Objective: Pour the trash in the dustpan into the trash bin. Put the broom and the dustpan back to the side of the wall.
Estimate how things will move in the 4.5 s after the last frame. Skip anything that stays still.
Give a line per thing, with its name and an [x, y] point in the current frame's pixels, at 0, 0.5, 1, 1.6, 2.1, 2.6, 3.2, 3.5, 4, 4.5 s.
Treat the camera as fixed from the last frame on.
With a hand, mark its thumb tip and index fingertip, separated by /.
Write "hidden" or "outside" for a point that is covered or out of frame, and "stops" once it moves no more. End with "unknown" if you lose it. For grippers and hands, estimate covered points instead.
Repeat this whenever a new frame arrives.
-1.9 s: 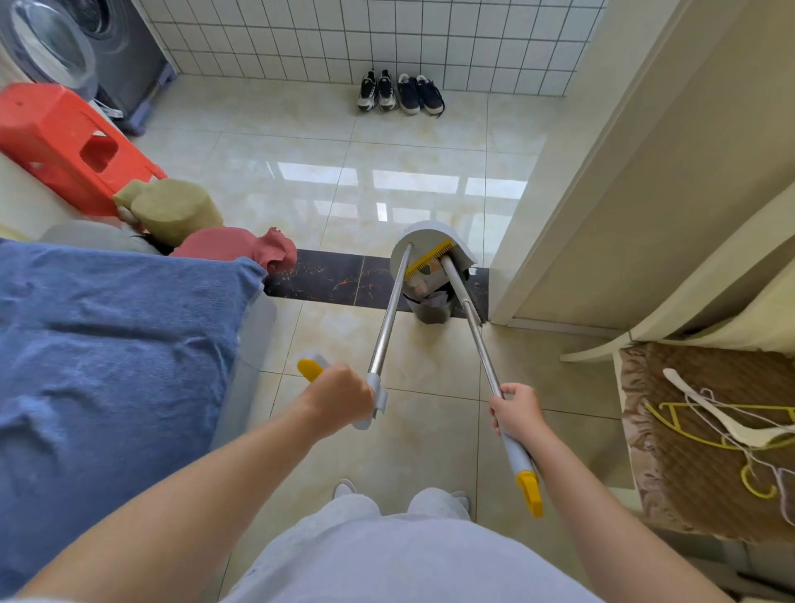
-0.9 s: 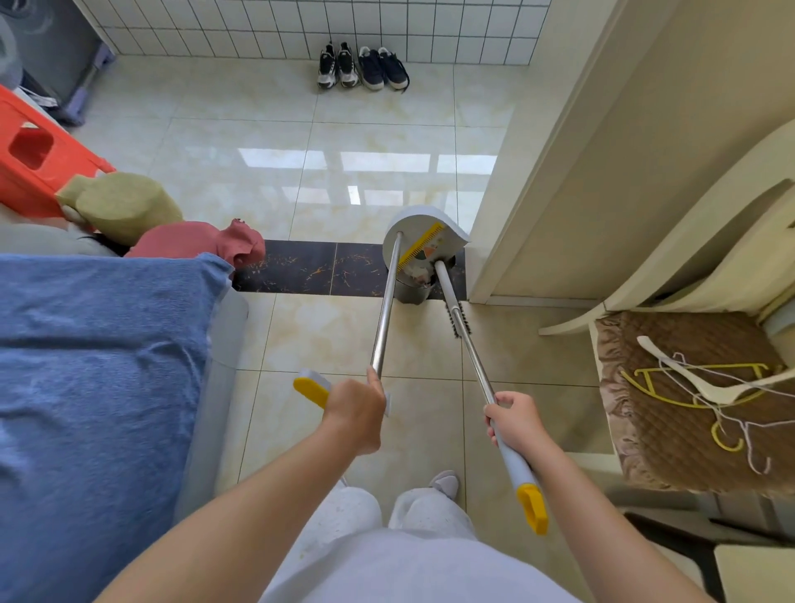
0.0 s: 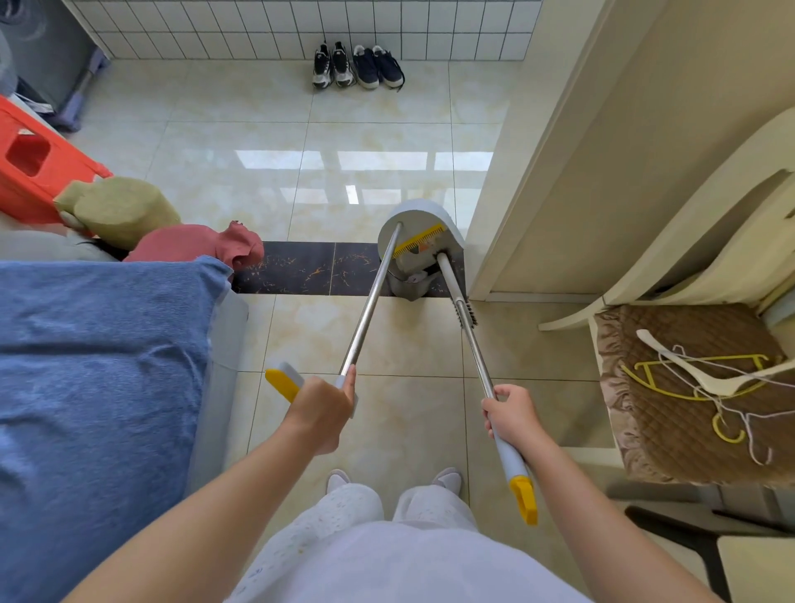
gray and yellow long-handled dustpan: [416, 235] [405, 224] [406, 229] [398, 219] [381, 206] [371, 211] [343, 187] [296, 162] [270, 84] [350, 104]
gray and yellow broom with metal shaft: [479, 361] [467, 354] [462, 345] [453, 333] [445, 324] [460, 339] [442, 293] [402, 248] [374, 176] [437, 163]
left hand: [329, 407]/[354, 361] [320, 401]/[348, 358] [324, 399]/[348, 353] [314, 375]/[341, 336] [309, 356]/[338, 314] [319, 342]/[340, 300] [323, 216]/[323, 226] [238, 139]/[226, 143] [215, 72]/[213, 80] [310, 87]/[306, 90]
right hand: [491, 409]/[487, 397] [482, 403]/[474, 394] [471, 385]/[469, 386] [469, 385]/[464, 373] [459, 379]/[458, 351] [473, 390]/[468, 390] [460, 331]/[446, 316] [414, 281]/[410, 265] [379, 204]/[384, 195] [444, 179]/[439, 178]

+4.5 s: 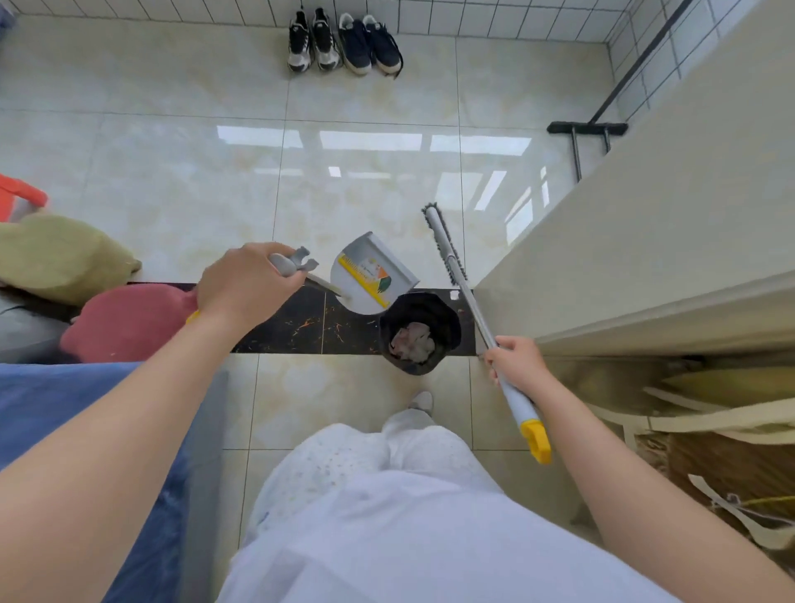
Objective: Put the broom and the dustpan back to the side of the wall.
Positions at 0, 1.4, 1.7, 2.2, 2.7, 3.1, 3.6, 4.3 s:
gray and yellow long-handled dustpan: [369, 276] [378, 207] [375, 204] [363, 203] [347, 196] [364, 260] [299, 427] outside
gray and yellow broom with metal shaft: [486, 333] [440, 294] [439, 284] [426, 282] [432, 289] [450, 344] [443, 495] outside
left hand: [308, 261]/[302, 255] [358, 197]/[351, 193] [357, 196]/[353, 193] [333, 192]/[333, 192] [300, 199]/[298, 202] [299, 260]/[294, 256] [241, 429]/[237, 419] outside
right hand: [495, 358]/[490, 362] [450, 311]/[442, 313] [445, 302]/[445, 311] [433, 302]/[427, 304] [438, 311]/[437, 303] [460, 376]/[451, 363] [456, 531]/[450, 519] outside

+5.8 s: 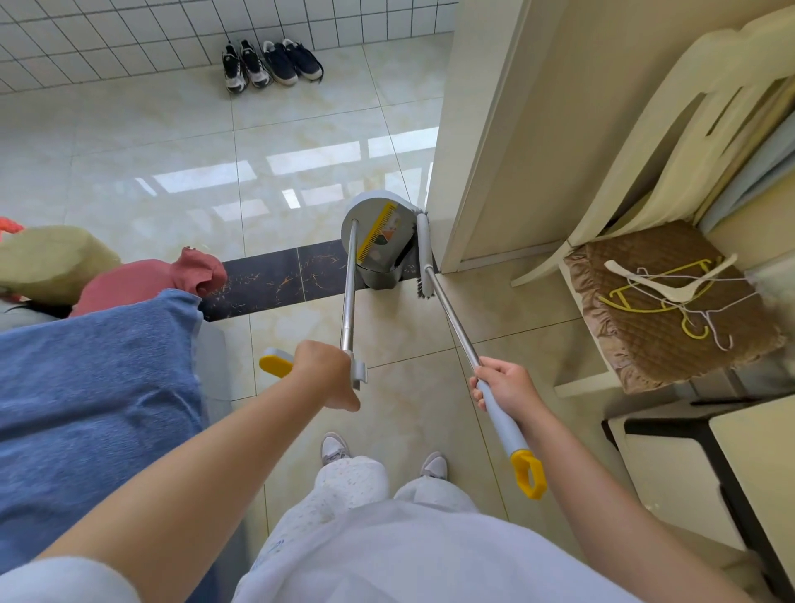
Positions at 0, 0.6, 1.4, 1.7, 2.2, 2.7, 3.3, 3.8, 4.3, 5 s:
gray and yellow long-handled dustpan: [376, 231] [376, 221] [382, 224] [394, 216] [383, 236] [361, 225] [457, 316] [474, 295] [453, 216] [464, 208]
gray and yellow broom with metal shaft: [466, 343] [464, 348] [467, 356] [471, 358] [470, 355] [461, 330] [536, 345] [529, 318] [489, 227] [501, 197]
left hand: [353, 395]/[332, 374] [341, 371]/[335, 352] [329, 358]/[329, 332] [336, 384]/[345, 352] [330, 376]/[335, 351] [328, 320]/[324, 314] [390, 343]/[392, 349] [445, 314]/[442, 314] [476, 265]/[454, 264] [500, 246]/[498, 246]
right hand: [476, 375]/[470, 369] [477, 383]/[469, 381] [480, 391]/[478, 389] [485, 393]/[479, 390] [485, 391]/[483, 388] [474, 367]/[469, 368] [560, 370]/[561, 380] [549, 328]/[546, 334] [507, 235]/[502, 240] [510, 219]/[515, 210]

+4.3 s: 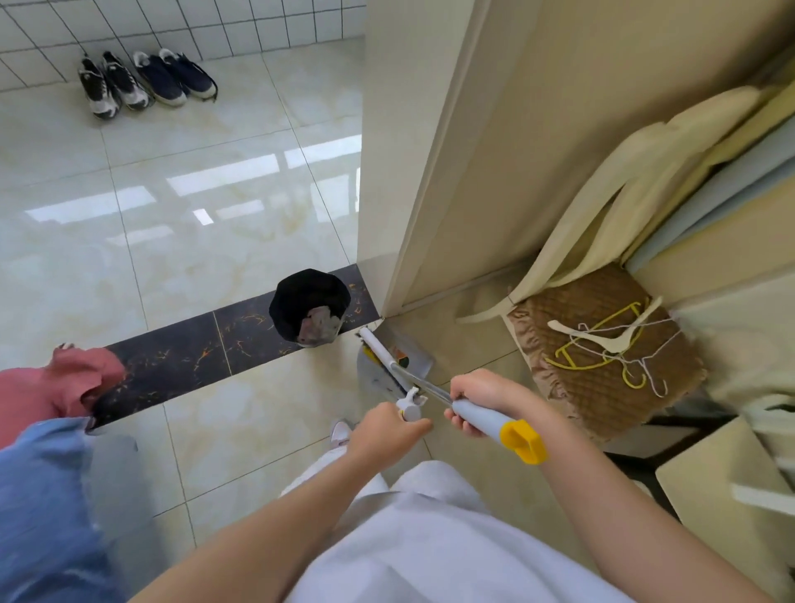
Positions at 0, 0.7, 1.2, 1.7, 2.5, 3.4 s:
gray and yellow long-handled dustpan: [389, 363] [400, 330] [406, 329] [409, 329] [456, 307] [538, 311]
gray and yellow broom with metal shaft: [434, 389] [444, 357] [463, 349] [472, 336] [536, 270] [531, 250]
left hand: [423, 426]/[398, 435] [447, 374]/[445, 383] [451, 376]/[453, 375] [451, 379]/[451, 372] [480, 298]/[473, 335] [429, 210]/[430, 234]
right hand: [456, 400]/[451, 407] [458, 389]/[463, 381] [483, 368]/[467, 373] [494, 351]/[496, 363] [547, 269]/[540, 266] [528, 195]/[536, 205]

